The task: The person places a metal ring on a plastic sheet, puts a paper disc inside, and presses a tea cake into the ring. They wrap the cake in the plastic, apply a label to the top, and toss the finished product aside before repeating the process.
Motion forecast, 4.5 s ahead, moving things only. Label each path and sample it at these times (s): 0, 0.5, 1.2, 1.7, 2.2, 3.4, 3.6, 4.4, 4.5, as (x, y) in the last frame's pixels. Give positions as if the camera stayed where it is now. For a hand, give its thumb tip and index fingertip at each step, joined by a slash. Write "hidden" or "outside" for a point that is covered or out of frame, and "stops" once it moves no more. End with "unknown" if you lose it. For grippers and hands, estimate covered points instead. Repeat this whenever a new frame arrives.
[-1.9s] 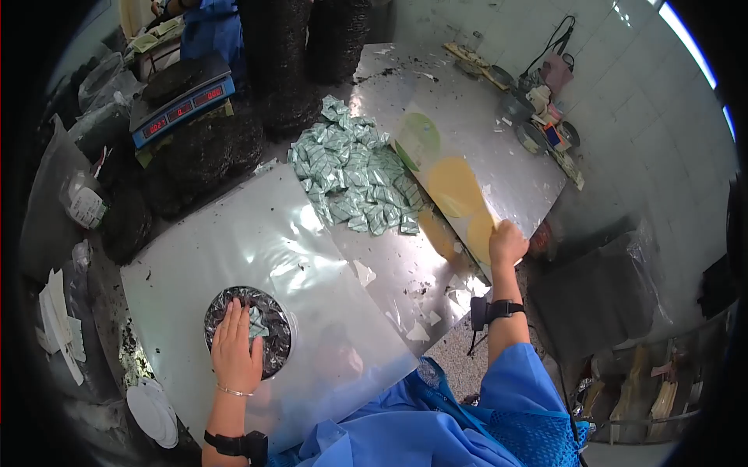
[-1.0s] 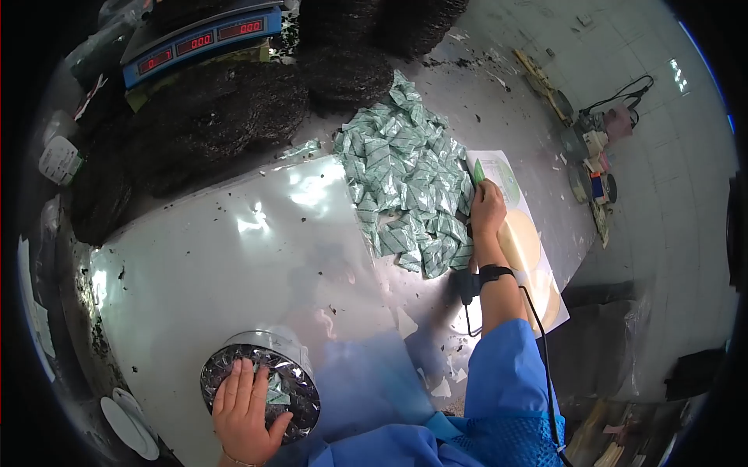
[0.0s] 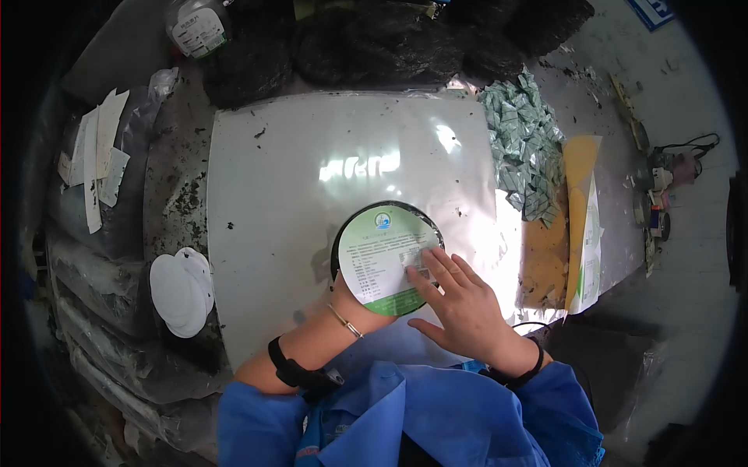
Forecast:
metal ring: (388, 257) (388, 270) (499, 426) (556, 387) (377, 245) stops
plastic-wrapped tea cake: (388, 259) (388, 259) (528, 348) (595, 411) hidden hidden hidden hidden hidden
round green and white label: (389, 259) (380, 297) (547, 374) (595, 411) hidden hidden hidden hidden hidden
clear plastic sheet: hidden hidden (424, 297) (405, 263) (361, 250) (358, 238) stops
white paper disc: hidden hidden hidden hidden (177, 315) (163, 253) (374, 247) (377, 246) (377, 258)
dark round tea cake: hidden hidden hidden hidden (428, 44) (404, 23) (417, 35) (411, 4) (416, 119)
left hand: (415, 291)/(415, 248) (344, 249)/(342, 219) (461, 307)/(476, 281) (459, 298)/(451, 312) (475, 336)/(477, 324) (176, 309)/(167, 274) (375, 280)/(394, 252) (386, 311)/(384, 270) (314, 325)/(301, 287)
right hand: (411, 315)/(408, 264) (354, 305)/(340, 258) (487, 428)/(463, 437) (564, 391)/(549, 376) (385, 399)/(372, 392) (390, 63)/(389, 30) (396, 72)/(392, 38) (456, 65)/(445, 5) (467, 168)/(452, 111)

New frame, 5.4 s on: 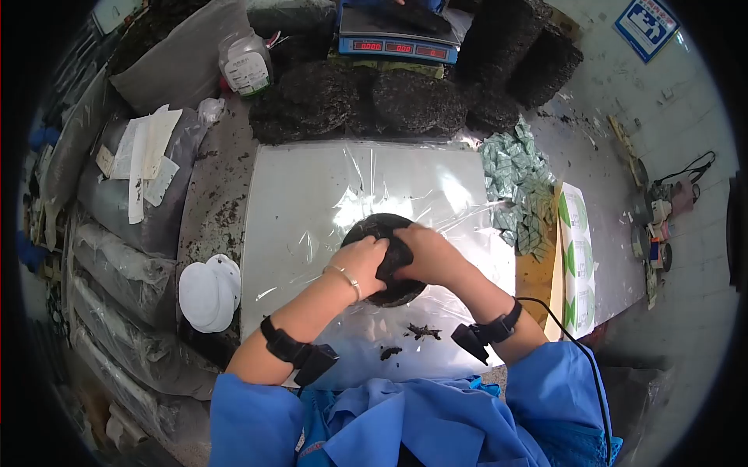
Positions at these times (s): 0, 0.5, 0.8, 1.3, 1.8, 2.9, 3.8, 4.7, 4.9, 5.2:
dark round tea cake: (385, 257) (386, 240) (379, 249) hidden hidden hidden hidden hidden hidden hidden
dark round tea cake: (411, 103) (408, 92) (393, 155) (391, 266) stops
left hand: (382, 280)/(382, 236) (380, 244)/(378, 203) (286, 197)/(317, 169) (410, 277)/(427, 243) (394, 275)/(406, 246) (382, 266)/(384, 258) (393, 256)/(390, 257) (376, 268)/(386, 258) (385, 276)/(400, 241) (385, 274)/(398, 244)
right hand: (397, 266)/(393, 227) (411, 126)/(400, 94) (431, 214)/(405, 192) (401, 317)/(390, 283) (393, 292)/(400, 284) (405, 353)/(397, 334) (413, 239)/(418, 221) (389, 272)/(391, 253) (388, 273)/(386, 252) (524, 248)/(530, 237)

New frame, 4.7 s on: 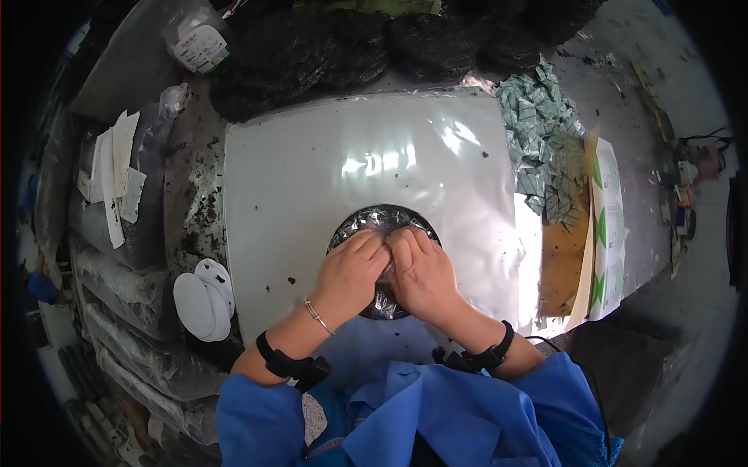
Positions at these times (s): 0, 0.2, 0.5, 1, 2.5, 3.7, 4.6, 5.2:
metal ring: (383, 262) (383, 262) (383, 262) (383, 262) (383, 262) (383, 262) (415, 283) (503, 402)
clear plastic sheet: (383, 259) (388, 260) (394, 274) (394, 274) (394, 274) (394, 274) (394, 274) (607, 385)
dark round tea cake: (383, 262) (383, 262) (383, 262) (383, 262) (383, 262) (383, 262) (383, 262) (606, 378)
small green sachet: hidden hidden (558, 212) (395, 258) (404, 263) hidden hidden hidden
round green and white label: (608, 280) (608, 280) (608, 280) (608, 280) (655, 302) (382, 255) (413, 278) (597, 392)
left hand: (374, 266)/(385, 253) (384, 279)/(400, 235) (386, 272)/(399, 235) (381, 272)/(403, 239) (401, 284)/(400, 249) (418, 317)/(407, 263) (369, 236)/(412, 230) (519, 370)/(520, 360)
right hand: (390, 270)/(390, 248) (390, 267)/(386, 241) (553, 218)/(561, 206) (489, 302)/(495, 291) (652, 320)/(649, 304) (403, 307)/(397, 275) (381, 321)/(365, 284) (457, 391)/(453, 392)

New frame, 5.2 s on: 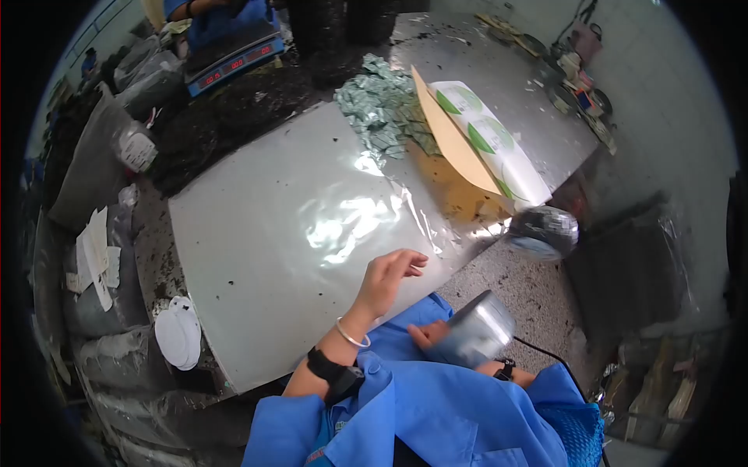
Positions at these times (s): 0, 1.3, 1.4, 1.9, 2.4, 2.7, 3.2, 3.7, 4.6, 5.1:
metal ring: (473, 330) (275, 239) stops
clear plastic sheet: (310, 239) (277, 246) (283, 240) stops
white paper disc: hidden (165, 334) (165, 334) (182, 325) (156, 313) (257, 224) hidden hidden hidden hidden
dark round tea cake: hidden hidden hidden (240, 92) (250, 95) (224, 103) (255, 235) (265, 236) (236, 218) hidden
dark round tea cake: hidden hidden hidden hidden hidden hidden (252, 99) (252, 99) (222, 141) (269, 234)
left hand: (409, 255)/(423, 259) (326, 303)/(314, 289) (288, 340)/(272, 329) (180, 337)/(180, 343) (140, 323)/(134, 313) (283, 248)/(273, 224) (288, 275)/(253, 217) (285, 269)/(274, 249) (155, 219)/(182, 194) (297, 239)/(295, 203)
right hand: (413, 337)/(416, 343) (355, 275)/(344, 263) (378, 274)/(367, 258) (270, 109)/(270, 103) (267, 114)/(243, 103) (271, 116)/(230, 109) (303, 261)/(273, 224) (297, 233)/(291, 226) (262, 160)/(229, 158) (312, 281)/(282, 258)

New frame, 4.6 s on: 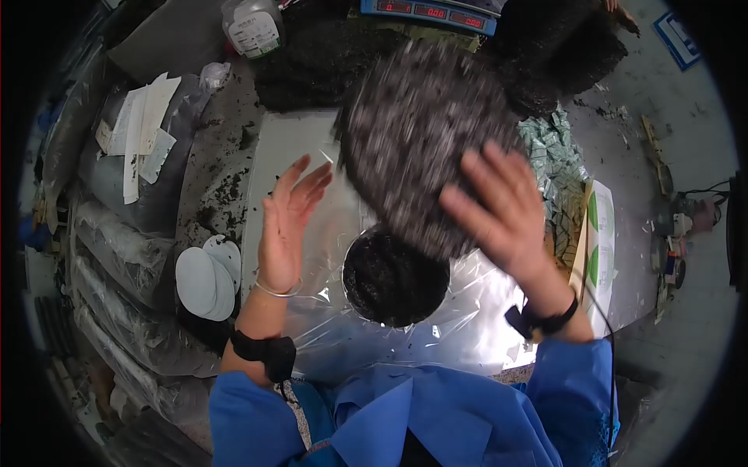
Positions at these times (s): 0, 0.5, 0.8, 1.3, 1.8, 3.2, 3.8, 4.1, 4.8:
clear plastic sheet: (392, 269) (392, 269) (392, 269) (392, 269) (392, 269) (376, 257) (396, 273) (400, 280) (400, 280)
dark round tea cake: (427, 146) (399, 277) (392, 268) (397, 263) (398, 260) (398, 278) stops
left hand: (260, 196)/(312, 161) (423, 296)/(448, 262) (416, 290)/(433, 251) (404, 286)/(414, 252) (411, 288)/(414, 255) (369, 279)/(357, 244) (386, 285)/(400, 262) (391, 285)/(411, 248) (384, 286)/(415, 256)
right hand: (464, 216)/(434, 193) (412, 342)/(398, 308) (407, 314)/(419, 299) (410, 308)/(414, 300) (472, 382)/(465, 379) (391, 276)/(393, 254) (393, 277)/(402, 239) (518, 240)/(532, 219) (498, 293)/(500, 283)

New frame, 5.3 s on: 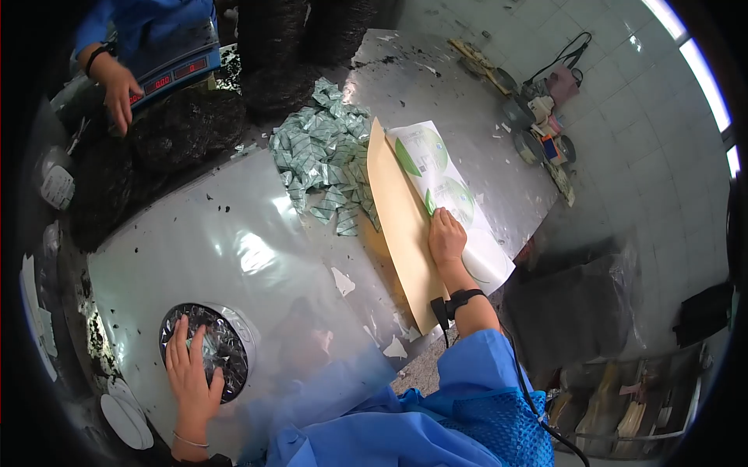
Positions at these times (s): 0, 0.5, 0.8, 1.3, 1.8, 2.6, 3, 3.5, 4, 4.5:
metal ring: (209, 351) (209, 351) (209, 351) (209, 351) (242, 382) (439, 422) (331, 276) (195, 323) stops
round green and white label: (450, 203) (516, 201) (193, 362) (192, 367) (220, 366) hidden hidden hidden hidden hidden
left hand: (215, 373)/(197, 330) (216, 368)/(190, 328) (222, 369)/(208, 333) (222, 424)/(206, 393) (282, 434)/(305, 401) (343, 366)/(340, 371) (298, 345)/(302, 358) (306, 358)/(314, 363) (129, 414)/(119, 413) (118, 429)/(124, 437)
right hand: (436, 219)/(438, 210) (519, 217)/(506, 208) (236, 394)/(204, 356) (193, 383)/(167, 358) (236, 408)/(211, 390) (451, 410)/(429, 387) (303, 365)/(300, 351) (278, 443)/(259, 428) (270, 276)/(270, 271) (184, 161)/(169, 128)

